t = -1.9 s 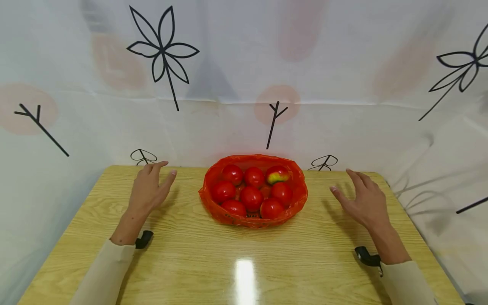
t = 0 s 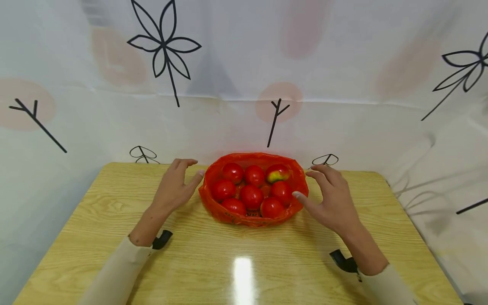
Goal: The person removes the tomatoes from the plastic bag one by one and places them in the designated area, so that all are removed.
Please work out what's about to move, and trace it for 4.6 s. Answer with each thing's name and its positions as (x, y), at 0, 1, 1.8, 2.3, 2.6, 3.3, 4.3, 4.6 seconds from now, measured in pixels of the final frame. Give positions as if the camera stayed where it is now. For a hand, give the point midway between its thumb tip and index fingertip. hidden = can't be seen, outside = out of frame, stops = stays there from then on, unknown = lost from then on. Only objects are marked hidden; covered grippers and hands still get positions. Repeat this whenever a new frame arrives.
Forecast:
left hand: (205, 168) (222, 167) (221, 167) (220, 169) stops
right hand: (309, 186) (281, 192) (273, 203) (273, 205) (274, 205) (274, 207) (273, 208) (274, 201)

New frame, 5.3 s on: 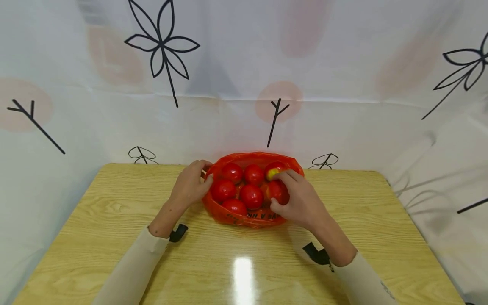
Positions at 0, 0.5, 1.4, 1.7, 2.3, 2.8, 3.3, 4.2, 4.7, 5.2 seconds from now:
red tomato: (278, 192) (285, 186) (303, 174) (309, 172) (318, 170) (318, 171) (319, 173) stops
right hand: (279, 191) (286, 184) (304, 171) (311, 168) (321, 165) (322, 167) (323, 169) (322, 172) (323, 171) (321, 168)

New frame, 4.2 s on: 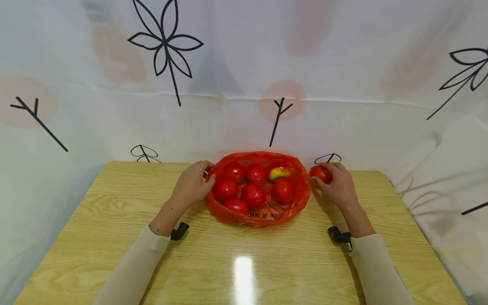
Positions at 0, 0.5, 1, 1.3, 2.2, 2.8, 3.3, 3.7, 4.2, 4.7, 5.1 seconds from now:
right hand: (324, 172) (326, 171) (324, 167) (322, 166) (303, 173) (288, 179) (285, 189) stops

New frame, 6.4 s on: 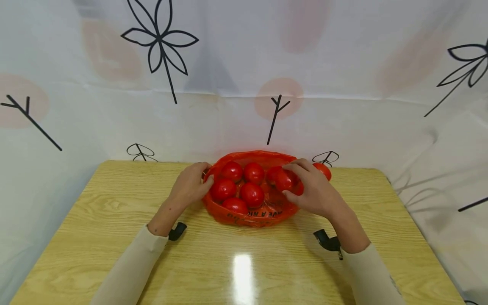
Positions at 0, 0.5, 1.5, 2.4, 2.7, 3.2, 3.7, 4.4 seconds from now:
red tomato: (287, 180) (294, 175) (311, 168) (326, 167) (332, 167) (340, 167) (346, 168) (346, 173)
right hand: (290, 181) (299, 177) (315, 170) (329, 168) (337, 167) (345, 167) (352, 166) (351, 171)

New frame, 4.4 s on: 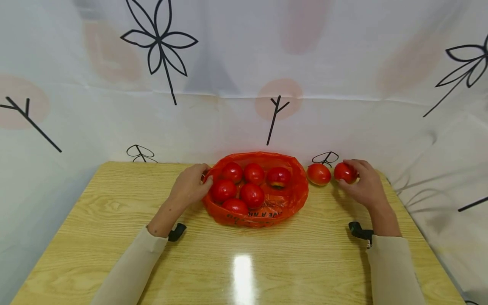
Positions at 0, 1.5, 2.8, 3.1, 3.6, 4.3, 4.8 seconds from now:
right hand: (351, 172) (348, 172) (325, 163) (314, 166) (294, 174) (285, 182) (286, 184)

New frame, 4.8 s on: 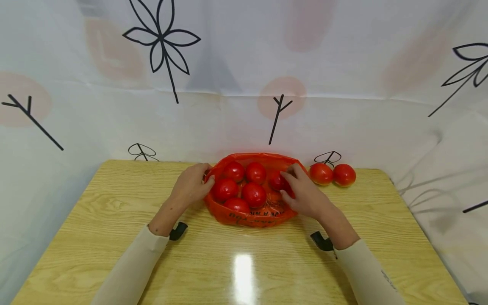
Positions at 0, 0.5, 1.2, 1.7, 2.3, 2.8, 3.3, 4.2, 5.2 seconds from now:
red tomato with a yellow-green patch: (278, 180) (277, 183) (276, 186) (278, 183) (286, 178) (298, 172) (307, 170) (326, 177) (323, 189)
right hand: (288, 183) (285, 185) (282, 189) (285, 184) (293, 180) (306, 175) (315, 172) (333, 181) (330, 192)

